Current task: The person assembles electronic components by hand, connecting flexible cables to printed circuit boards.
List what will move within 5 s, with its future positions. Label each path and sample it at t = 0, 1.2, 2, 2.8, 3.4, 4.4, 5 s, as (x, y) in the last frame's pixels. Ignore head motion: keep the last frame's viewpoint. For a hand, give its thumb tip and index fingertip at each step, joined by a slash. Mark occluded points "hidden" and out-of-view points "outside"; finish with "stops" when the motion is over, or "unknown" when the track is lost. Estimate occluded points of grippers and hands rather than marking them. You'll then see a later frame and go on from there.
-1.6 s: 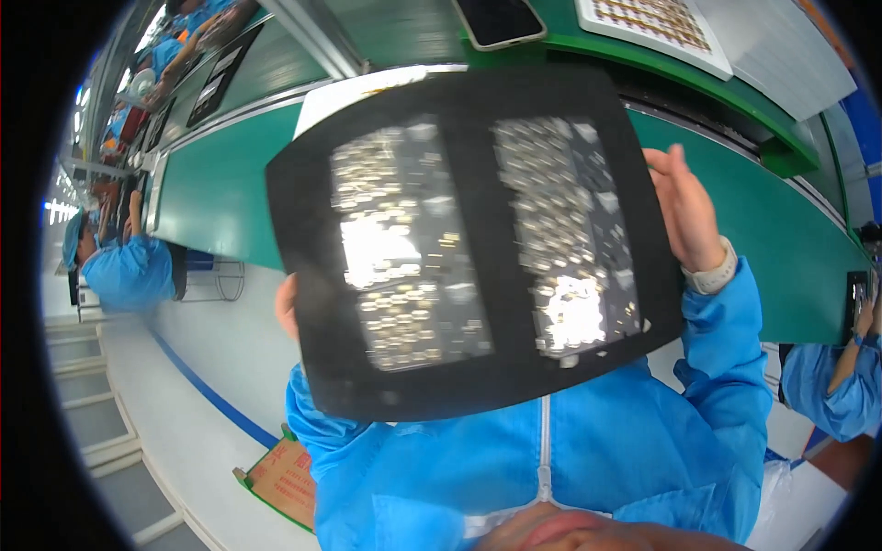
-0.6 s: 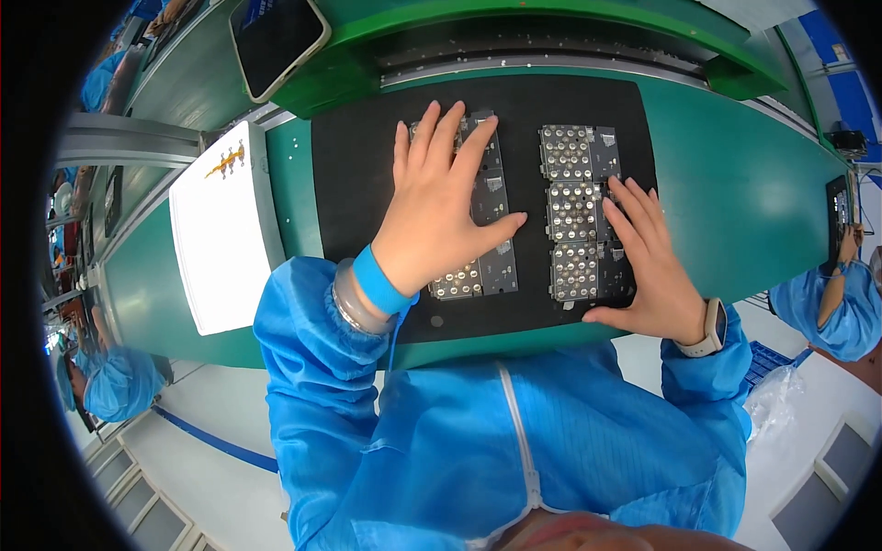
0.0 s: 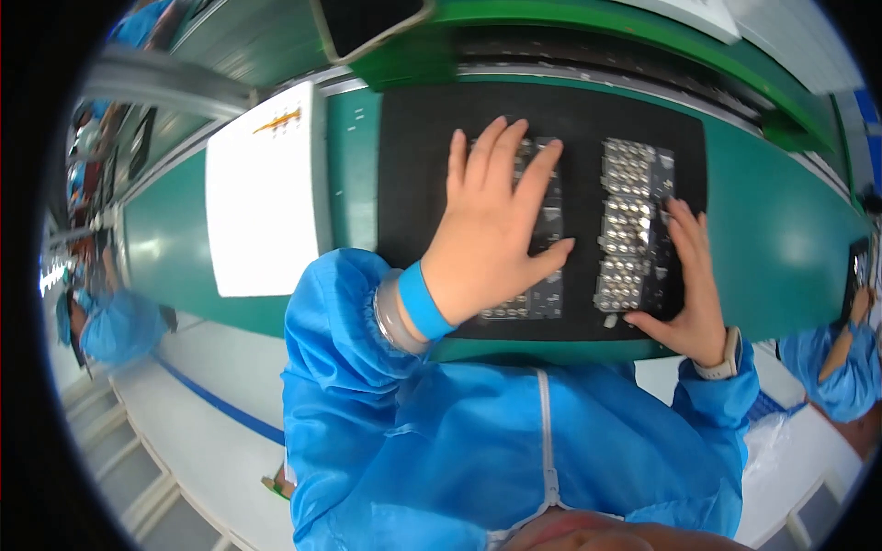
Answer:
orange flex cable with connector: (278, 123) (295, 123) (589, 195) (583, 211) (593, 187) (592, 187) (589, 179)
left hand: (550, 241)/(558, 149) (282, 137)/(285, 123) (536, 211)/(543, 186) (520, 244)/(537, 205) (516, 218)/(531, 182) (514, 222)/(556, 187) (537, 233)/(558, 202)
right hand: (634, 311)/(669, 219) (663, 250)/(650, 237) (585, 213)/(579, 215) (577, 226)/(582, 228) (593, 185)/(603, 201) (589, 186)/(601, 202) (615, 240)/(616, 256)

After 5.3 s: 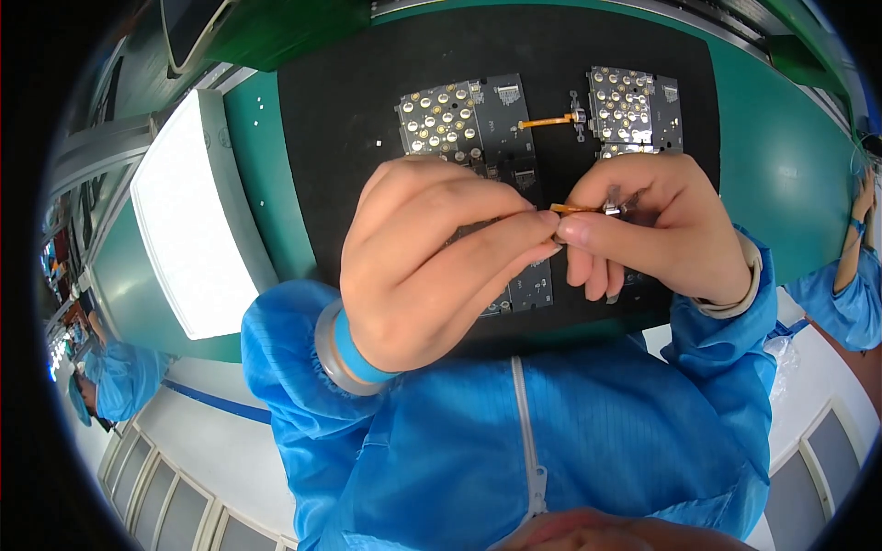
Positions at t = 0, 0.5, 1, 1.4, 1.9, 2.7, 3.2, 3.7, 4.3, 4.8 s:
orange flex cable with connector: (579, 227) (555, 209) (559, 216) (553, 210) (545, 202) (571, 224) stops
orange flex cable with connector: (586, 208) (582, 193) (583, 202) (590, 195) (599, 186) (571, 269) (564, 276) (569, 281) (570, 283) (570, 268)
left hand: (524, 254)/(530, 228) (471, 234)/(479, 210) (474, 265)/(493, 223) (467, 264)/(496, 212) (476, 254)/(505, 211) (519, 273)/(531, 254) (460, 303)/(466, 279) (526, 321)/(527, 279) (520, 317)/(532, 280) (496, 309)/(533, 269)
right hand: (567, 231)/(563, 246) (562, 213)/(567, 219) (564, 214)/(579, 226) unknown

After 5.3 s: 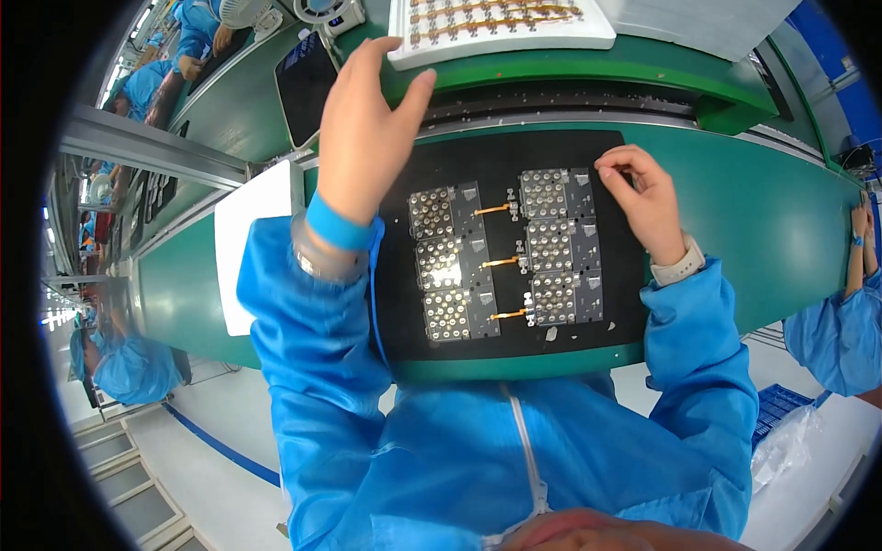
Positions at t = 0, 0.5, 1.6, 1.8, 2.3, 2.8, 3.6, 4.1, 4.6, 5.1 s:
white tray of flex cables: (499, 21) (496, 15) (270, 259) (277, 247) (286, 246) (276, 236) stops
orange flex cable with connector: hidden hidden hidden hidden hidden (295, 298) (293, 299) (331, 267) (607, 161) (598, 189)
left hand: (425, 74)/(402, 41) (425, 61)/(395, 51) (237, 353)/(228, 349) (248, 336)/(238, 330) (257, 333)/(246, 325) (293, 308)/(288, 294) (290, 310)/(286, 303) (316, 280)/(309, 271) (576, 169)/(582, 155) (568, 210)/(577, 191)
right hand: (604, 172)/(603, 166) (602, 175)/(601, 168) (651, 159)/(646, 152) (652, 161)/(647, 154) (661, 160)/(657, 152) (669, 158)/(663, 149) unknown

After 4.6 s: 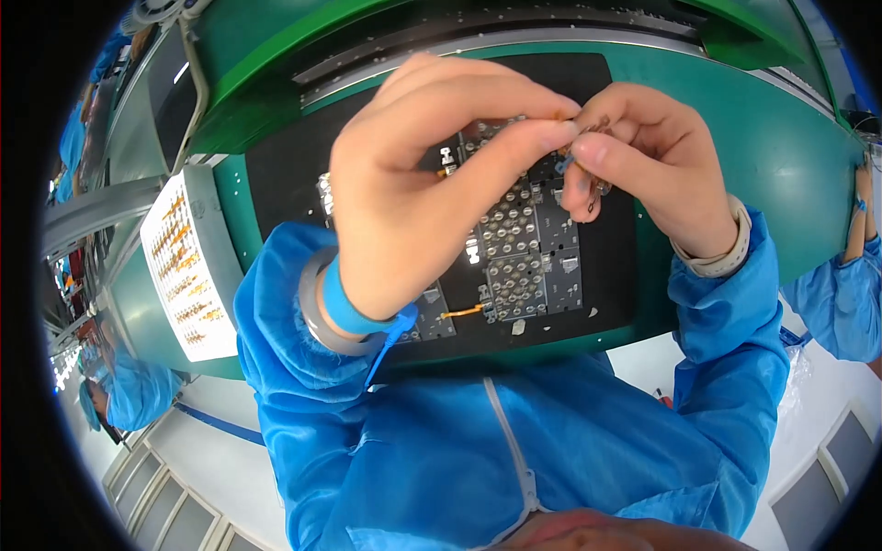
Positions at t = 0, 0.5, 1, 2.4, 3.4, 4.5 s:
orange flex cable with connector: (579, 127) (562, 166) (559, 168) (563, 166) (581, 147) (581, 147)
left hand: (523, 135)/(534, 111) (519, 184)/(529, 159) (490, 192)/(497, 167) (489, 201)/(533, 159) (536, 242)/(554, 217) (505, 262)/(550, 224)
right hand: (587, 148)/(564, 149) (576, 169)/(566, 170) (566, 165)/(579, 176) (570, 156)/(584, 176) (582, 234)/(580, 236) (580, 223)/(591, 236)

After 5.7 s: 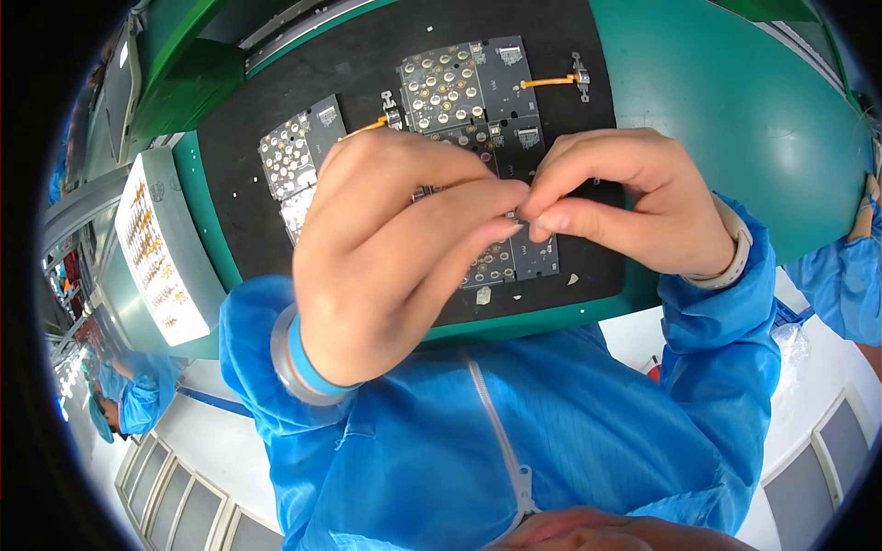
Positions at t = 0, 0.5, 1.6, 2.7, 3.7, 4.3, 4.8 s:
black mat tray: (420, 158) (420, 158) (420, 158) (420, 158) (796, 195) (815, 183) hidden
keypad circuit board panel: (317, 200) (317, 200) (317, 200) (317, 200) (807, 180) (835, 174) hidden
keypad circuit board panel: (482, 163) (482, 163) (482, 163) (482, 163) (807, 246) (815, 245) hidden
orange flex cable with connector: (524, 215) (552, 199) (582, 255) (595, 242) hidden hidden hidden
left hand: (483, 235)/(498, 199) (505, 209)/(523, 185) (514, 296)/(541, 255) (328, 232)/(324, 186) (504, 311)/(507, 282) (534, 282)/(536, 263) (546, 316)/(520, 309)
right hand: (553, 222)/(537, 213) (567, 204)/(563, 184) (597, 261)/(597, 254) (663, 192)/(663, 181) (800, 291)/(791, 272) (824, 274)/(834, 271) (404, 188)/(391, 176)

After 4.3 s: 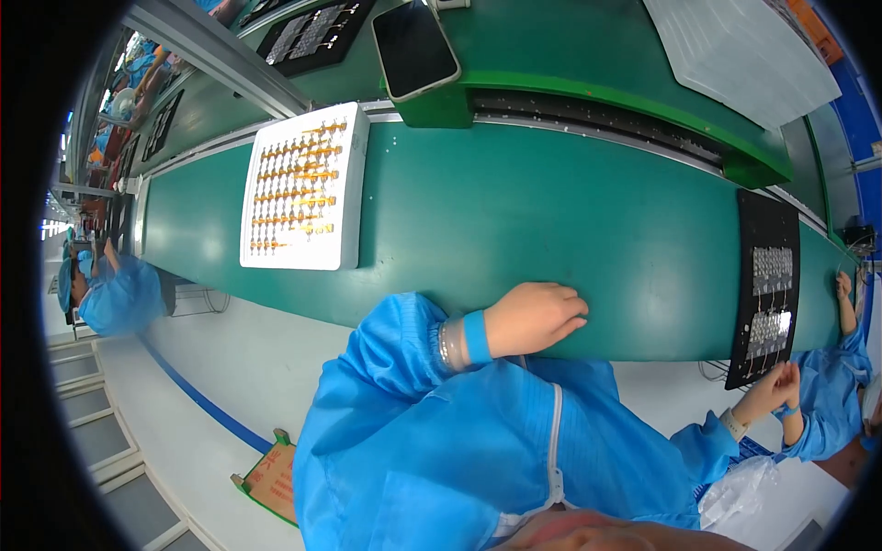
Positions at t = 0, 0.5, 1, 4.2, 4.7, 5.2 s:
black mat tray: (768, 287) (813, 333) (813, 333) hidden hidden hidden
left hand: (580, 323)/(582, 313) (583, 346)/(563, 343) (581, 373)/(577, 369) (579, 358)/(576, 359) (582, 357)/(579, 358) unknown
right hand: (783, 366)/(792, 363) (524, 240)/(518, 230) (496, 289)/(492, 284) stops

